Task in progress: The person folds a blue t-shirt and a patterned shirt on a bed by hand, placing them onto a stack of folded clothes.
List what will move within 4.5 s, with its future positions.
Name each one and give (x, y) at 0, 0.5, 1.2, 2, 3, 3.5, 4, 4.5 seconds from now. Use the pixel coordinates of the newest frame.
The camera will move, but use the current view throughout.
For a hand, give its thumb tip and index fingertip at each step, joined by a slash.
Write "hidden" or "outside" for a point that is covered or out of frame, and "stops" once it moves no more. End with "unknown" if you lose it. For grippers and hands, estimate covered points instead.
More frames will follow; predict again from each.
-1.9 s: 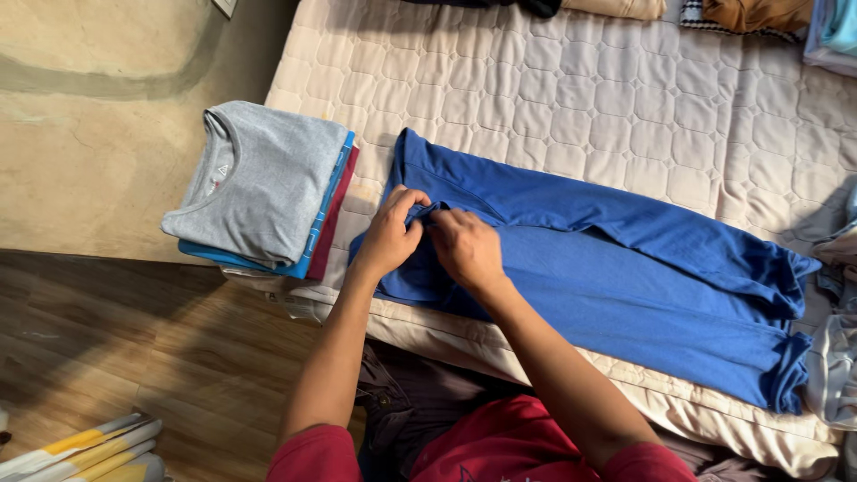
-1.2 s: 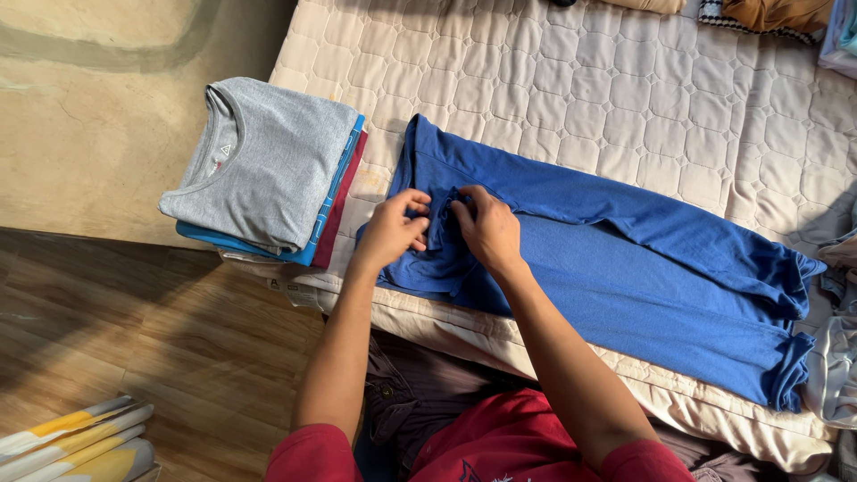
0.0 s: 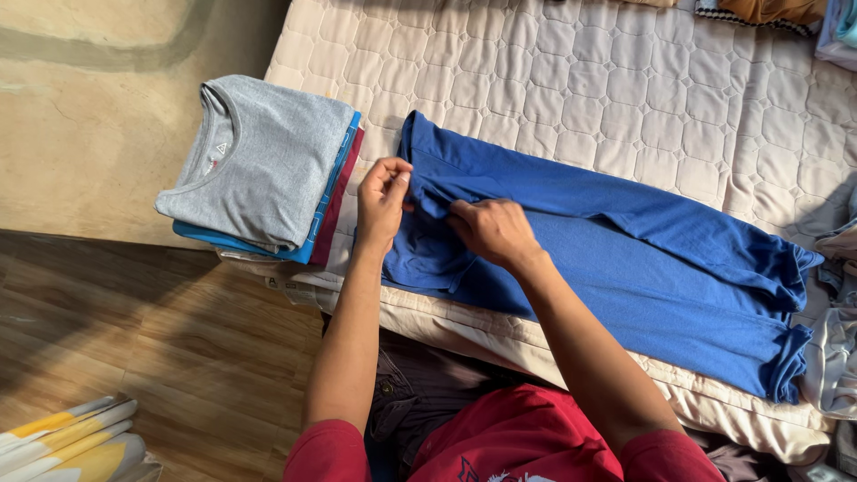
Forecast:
blue Converse t-shirt: (592, 257) (592, 255) (591, 266) (602, 266) (592, 257) (594, 257) (572, 252) (589, 252)
left hand: (409, 174)/(414, 170) (456, 200)/(443, 180) (421, 226)/(445, 220) (412, 242)/(434, 224) (436, 189)/(448, 173) (420, 185)/(427, 173) (449, 209)/(464, 184) (455, 194)/(455, 187)
right hand: (458, 217)/(462, 215) (460, 218)/(467, 176) (577, 255)/(572, 224) (550, 265)/(548, 238) (498, 211)/(497, 183) (505, 213)/(491, 186) (724, 259)/(732, 229) (835, 222)/(840, 235)

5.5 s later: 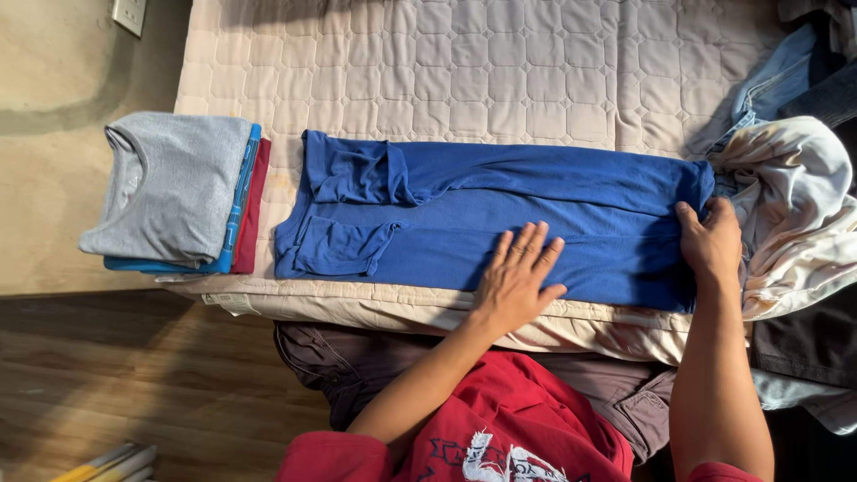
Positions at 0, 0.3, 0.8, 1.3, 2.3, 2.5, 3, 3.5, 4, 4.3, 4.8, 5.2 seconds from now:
blue Converse t-shirt: (498, 221) (451, 217) (397, 207) (391, 209) (488, 224) (475, 232) (489, 234) (488, 226) (508, 236) (497, 232) (425, 227) (387, 215)
left hand: (565, 287)/(558, 235) (564, 325)/(552, 269) (464, 262)/(417, 231) (424, 261)/(416, 255) (619, 317)/(626, 314) (579, 321)/(589, 308) (382, 239)/(372, 239) (510, 276)/(502, 240) (516, 286)/(523, 251) (630, 326)/(650, 314) (520, 287)/(510, 288) (332, 252)/(318, 240)
right hand: (678, 205)/(706, 207) (577, 174)/(601, 160) (486, 163)/(490, 145) (432, 144)/(431, 131) (656, 168)/(662, 165) (640, 195)/(646, 188) (417, 232)/(422, 231) (602, 236)/(619, 220) (643, 251)/(663, 242) (667, 204)/(661, 176) (592, 160)/(582, 146) (360, 134)/(363, 129)

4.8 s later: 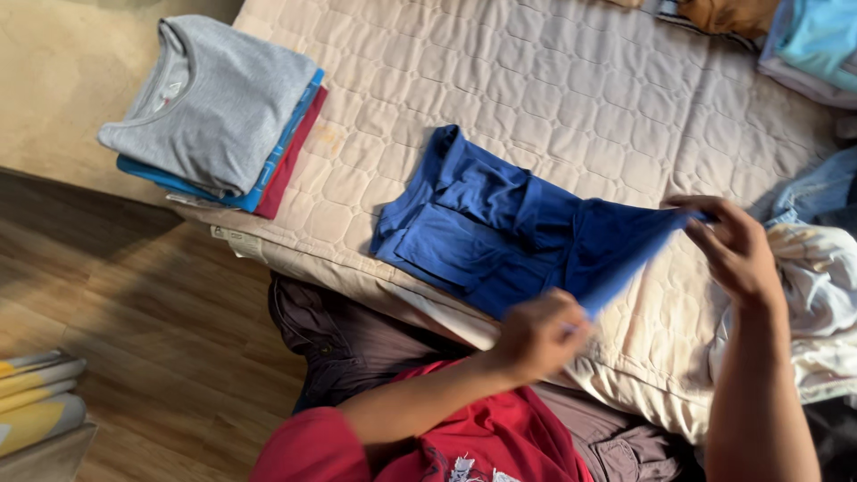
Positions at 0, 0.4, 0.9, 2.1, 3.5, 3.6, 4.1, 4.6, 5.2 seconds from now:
blue Converse t-shirt: (516, 238) (456, 211) (463, 208) (498, 223) (504, 220) (506, 220) (508, 218) (531, 247) (532, 266)
left hand: (584, 325)/(573, 323) (390, 230)/(378, 214) (400, 207)/(388, 197) (463, 300)/(467, 284) (571, 197)/(586, 205) (567, 203)/(582, 210) (553, 213)/(577, 211) (543, 202)/(554, 189) (463, 234)/(447, 218)
right hand: (681, 225)/(675, 207) (450, 123)/(452, 119) (469, 138)/(460, 124) (587, 274)/(573, 245) (469, 326)/(453, 305) (463, 305)/(451, 295) (466, 293)/(465, 293) (593, 318)/(577, 316) (590, 205)/(607, 199)

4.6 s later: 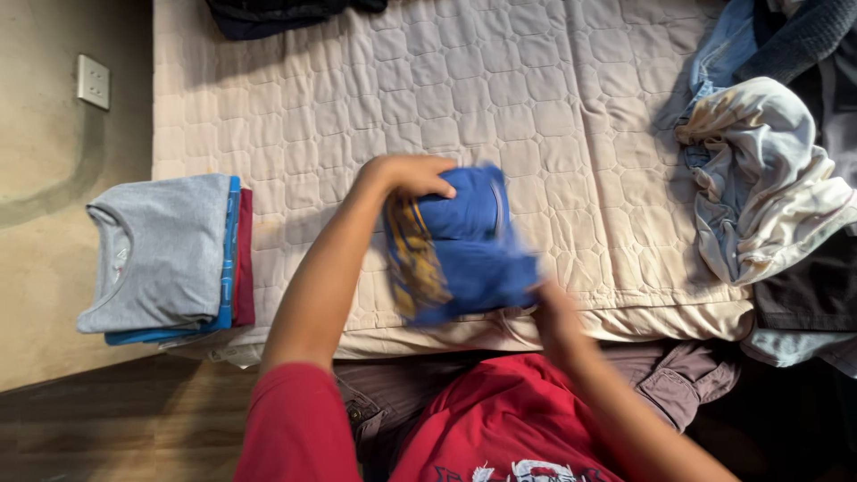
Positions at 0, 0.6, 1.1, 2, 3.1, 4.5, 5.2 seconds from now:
blue Converse t-shirt: (455, 248) (459, 266) (451, 267) (462, 258) (458, 259) (78, 292) (34, 288)
left hand: (450, 201)/(459, 183) (393, 267)/(375, 259) (381, 253)/(374, 248) (465, 171)/(460, 167) (506, 199)/(494, 161) (119, 332)/(96, 329) (145, 295)/(83, 295)
right hand: (542, 280)/(529, 285) (489, 183)/(502, 169) (474, 174)/(481, 171) (481, 163)/(486, 159) (527, 209)/(521, 191) (128, 196)/(140, 185) (140, 272)/(101, 253)

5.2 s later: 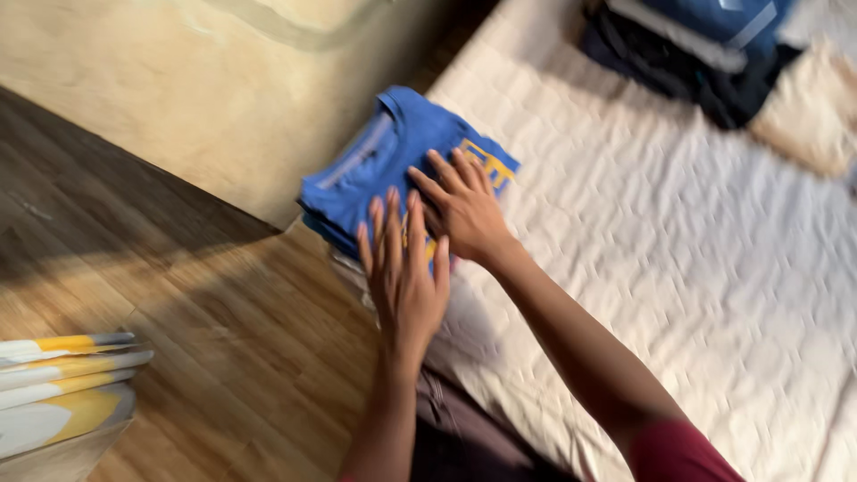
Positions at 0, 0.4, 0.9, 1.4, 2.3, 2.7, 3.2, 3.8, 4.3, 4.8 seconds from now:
blue Converse t-shirt: (404, 181) (399, 190) (414, 204) stops
cream pastel-patterned shirt: outside outside outside outside (703, 454) (722, 442) (733, 463) outside outside (687, 472)
left hand: (439, 246)/(404, 206) (457, 268)/(423, 211) (652, 465)/(656, 407) outside/(742, 451) (626, 410)/(625, 398) (724, 466)/(701, 435) (699, 472)/(695, 465) (542, 438)/(555, 414) outside/(616, 481) outside
right hand: (426, 207)/(419, 168) (442, 181)/(456, 143) (715, 464)/(758, 443) outside outside/(755, 480) (715, 472)/(731, 463) outside outside outside outside

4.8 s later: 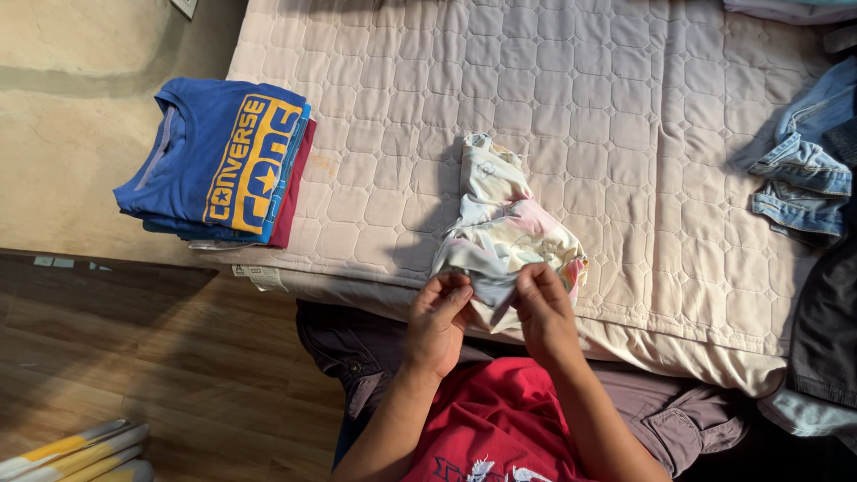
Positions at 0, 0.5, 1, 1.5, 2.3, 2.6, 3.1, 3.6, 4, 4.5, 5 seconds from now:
cream pastel-patterned shirt: (506, 241) (504, 249) (488, 246) (478, 269) (489, 236) (506, 226) (563, 242) (546, 264) (559, 261) (543, 192) (574, 227)
left hand: (465, 289)/(464, 281) (443, 271)/(464, 259) (406, 241)/(422, 236) (380, 245)/(375, 229) (390, 196)/(403, 205) (400, 178)/(380, 169) (452, 269)/(425, 278) (539, 311)/(531, 285) (367, 203)/(378, 208) (349, 102)/(332, 89) (469, 169)/(426, 135)
right hand: (522, 279)/(518, 278) (529, 292)/(531, 264) (530, 293)/(519, 268) (554, 270)/(546, 240) (586, 227)/(557, 223) (606, 228)/(574, 212) (733, 226)/(685, 206) (671, 256)/(635, 239) (743, 259)/(731, 247) (737, 188)/(714, 177) (636, 241)/(630, 219)

